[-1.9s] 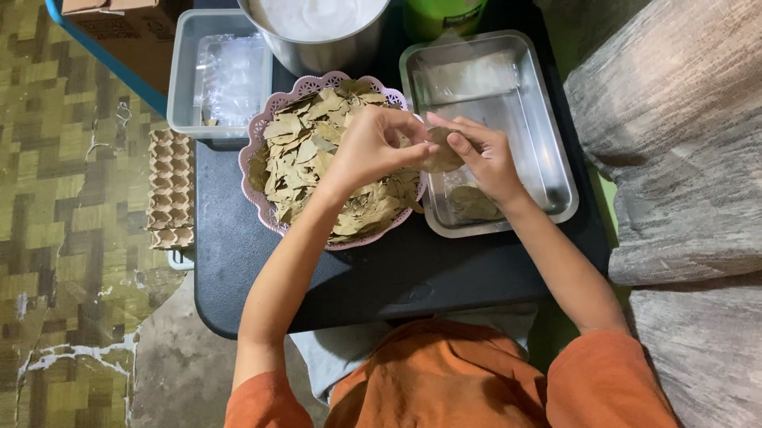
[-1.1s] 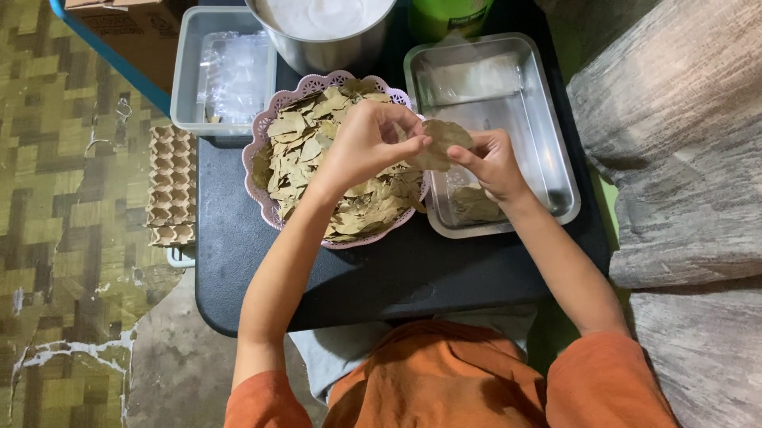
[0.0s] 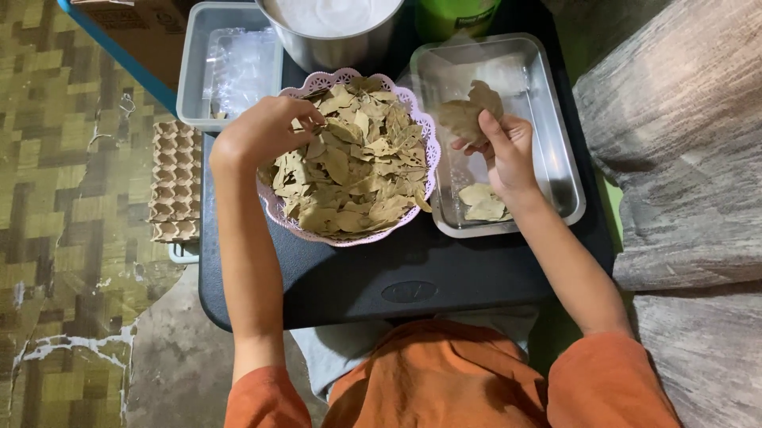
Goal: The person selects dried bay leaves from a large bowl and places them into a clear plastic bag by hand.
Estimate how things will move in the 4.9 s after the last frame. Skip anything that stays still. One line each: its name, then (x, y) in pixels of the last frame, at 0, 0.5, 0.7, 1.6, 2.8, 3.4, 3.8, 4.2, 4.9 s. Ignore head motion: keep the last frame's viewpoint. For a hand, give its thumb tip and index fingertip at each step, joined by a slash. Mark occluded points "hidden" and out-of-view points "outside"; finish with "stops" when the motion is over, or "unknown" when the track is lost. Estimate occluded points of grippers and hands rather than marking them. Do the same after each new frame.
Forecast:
clear plastic bag of bay leaves: (468, 114) (469, 116) (467, 116) (464, 120) (450, 135) (456, 129) (455, 127) (454, 132) (460, 119)
dark oval bay leaf: hidden hidden (354, 118) (376, 87) (415, 132) (420, 124) (419, 126) (417, 128) (428, 110)
left hand: (306, 139)/(317, 123) (333, 126)/(342, 121) (335, 119)/(340, 112) (352, 84)/(340, 95) (394, 136)/(389, 130) (398, 139)/(418, 114) (399, 133)/(417, 120) (394, 123)/(418, 116) (339, 111)/(334, 114)
right hand: (482, 111)/(472, 126) (481, 110)/(474, 128) (480, 111)/(472, 128) (477, 124)/(466, 127) (453, 133)/(453, 138) (467, 133)/(455, 127) (466, 131)/(457, 131) (466, 134)/(461, 136) (475, 117)/(467, 124)

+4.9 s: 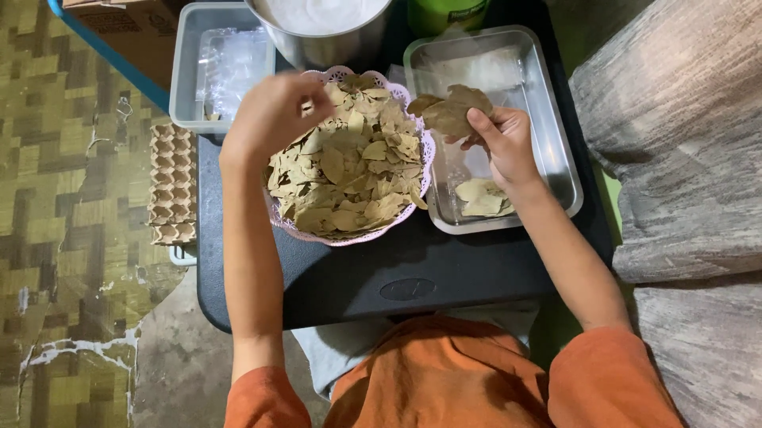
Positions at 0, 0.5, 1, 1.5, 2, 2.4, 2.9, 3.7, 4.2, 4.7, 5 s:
large veined bay leaf: hidden (350, 128) (349, 120) (335, 78) (355, 76) (391, 89) (389, 109) (420, 110) (429, 101) (427, 105) (423, 110)
left hand: (332, 109)/(327, 112) (336, 132)/(330, 127) (330, 111)/(333, 113) (311, 80)/(313, 70) (332, 82)/(328, 68) (371, 98)/(370, 89) (370, 109)/(372, 109) (400, 107)/(386, 109) (374, 69)/(378, 63) (389, 102)/(392, 116) (400, 106)/(396, 132)
right hand: (469, 112)/(462, 119) (463, 112)/(459, 123) (466, 115)/(456, 123) (464, 115)/(454, 125) (473, 113)/(461, 118) (465, 120)/(457, 129) (462, 121)/(455, 123) (461, 128)/(452, 129) (468, 121)/(459, 125) (467, 123)/(456, 121) (462, 124)/(455, 121)

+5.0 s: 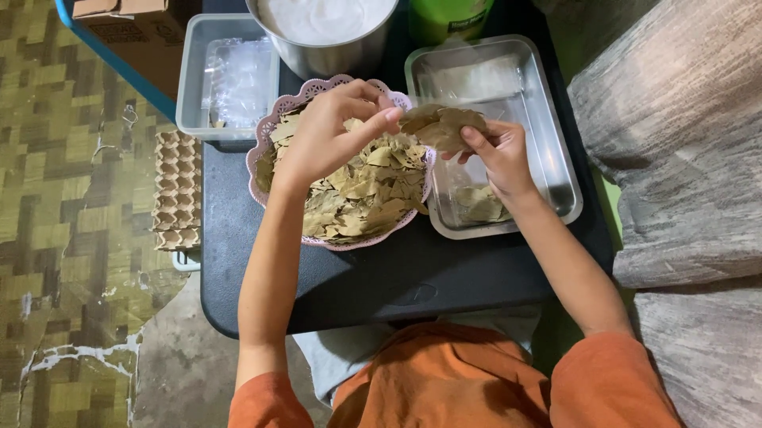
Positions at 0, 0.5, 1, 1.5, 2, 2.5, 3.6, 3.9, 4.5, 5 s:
left hand: (400, 112)/(396, 137) (406, 126)/(407, 126) (410, 123)/(420, 115) (411, 131)/(415, 128) (390, 107)/(401, 129) (406, 129)/(399, 121) (420, 129)/(415, 121) (422, 135)/(412, 135) (398, 112)/(402, 130) (436, 150)/(430, 128)
right hand: (461, 130)/(454, 127) (457, 129)/(455, 136) (450, 134)/(459, 138) (463, 126)/(459, 129) (466, 121)/(460, 127) (461, 128)/(453, 129) (469, 124)/(464, 117) (471, 125)/(467, 116) (476, 122)/(473, 112) (465, 120)/(465, 118)

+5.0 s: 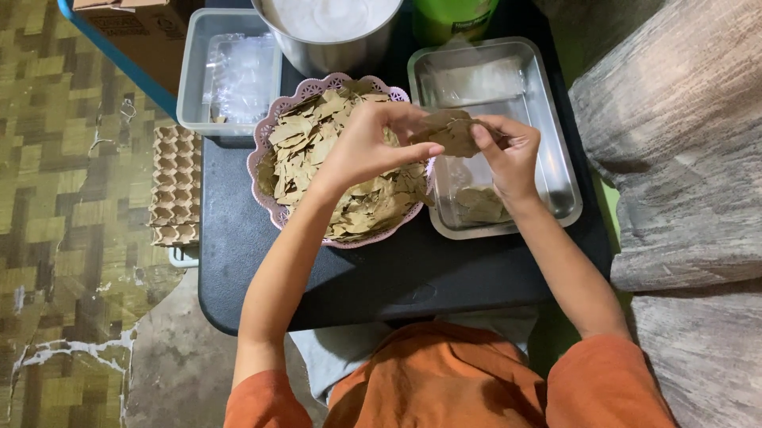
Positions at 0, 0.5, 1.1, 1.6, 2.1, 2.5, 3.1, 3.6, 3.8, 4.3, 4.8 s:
clear plastic bag of bay leaves: (448, 133) (452, 139) (459, 128) (462, 122) (464, 121) (463, 121) (465, 119) (467, 118) (470, 119) (464, 126) (462, 128)
broad dried bay leaf: hidden hidden hidden hidden hidden hidden (357, 90) (373, 82) (371, 81) (408, 121) (407, 117)
left hand: (441, 150)/(435, 129) (432, 143)/(428, 137) (370, 103)/(351, 122) (346, 131)/(348, 128) (351, 123)/(357, 108) (343, 138)/(351, 118) (350, 92)/(354, 87) (356, 88)/(377, 58) (362, 91)/(371, 60) (399, 119)/(402, 107) (389, 114)/(394, 106)
right hand: (469, 121)/(469, 120) (472, 140)/(455, 113) (463, 131)/(457, 126) (464, 119)/(464, 120) (467, 117)/(466, 121) (466, 118)/(465, 120) (468, 122)/(466, 115) (471, 121)/(468, 111) (474, 120)/(469, 110) (464, 132)/(463, 127) (463, 134)/(463, 127)

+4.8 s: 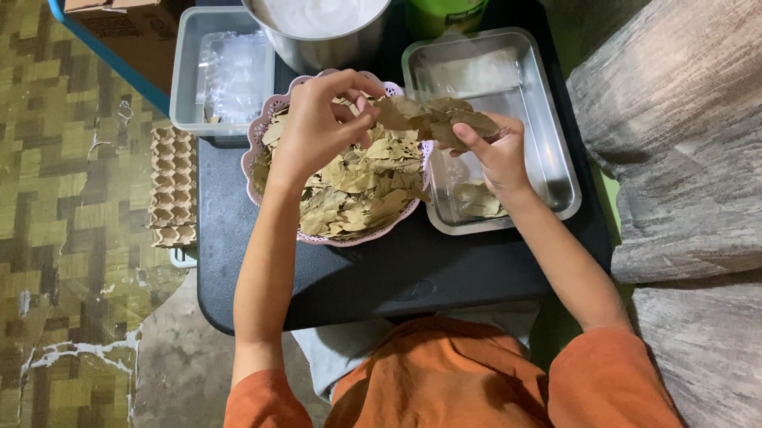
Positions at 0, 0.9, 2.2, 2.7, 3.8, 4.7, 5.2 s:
broad dried bay leaf: (398, 113) (420, 126) (431, 119) hidden hidden hidden hidden
small pale bay leaf: hidden hidden hidden hidden (385, 108) (384, 91) (381, 89)
left hand: (379, 110)/(385, 102) (399, 131)/(402, 118) (401, 107)/(402, 106) (390, 127)/(393, 123) (380, 115)/(373, 112) (373, 103)/(391, 96) (363, 98)/(374, 92)
right hand: (457, 129)/(457, 121) (449, 126)/(452, 128) (461, 125)/(458, 120) (455, 124)/(454, 119) (460, 121)/(468, 110) (459, 118)/(461, 110) (460, 119)/(457, 113)

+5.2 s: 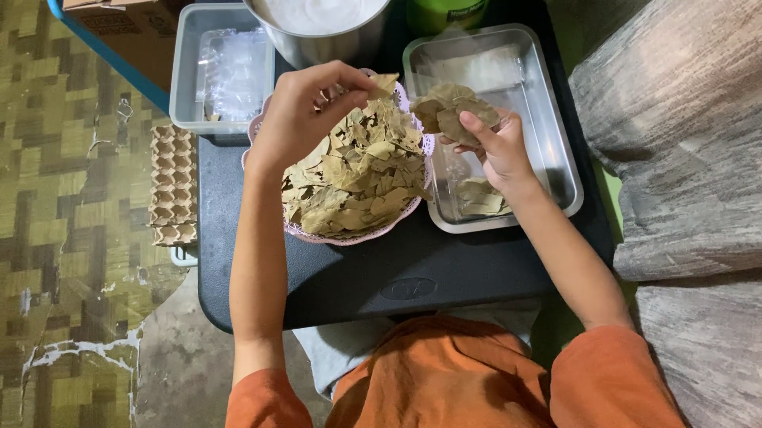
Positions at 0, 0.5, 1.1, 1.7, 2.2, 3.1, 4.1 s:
small pale bay leaf: (382, 84) (390, 106) (403, 122) (420, 124) hidden hidden hidden
left hand: (364, 94)/(375, 88) (370, 107)/(377, 88) (383, 121)/(395, 113) (402, 133)/(399, 120) (410, 116)/(414, 95) (418, 131)/(431, 79) (419, 130)/(432, 83)

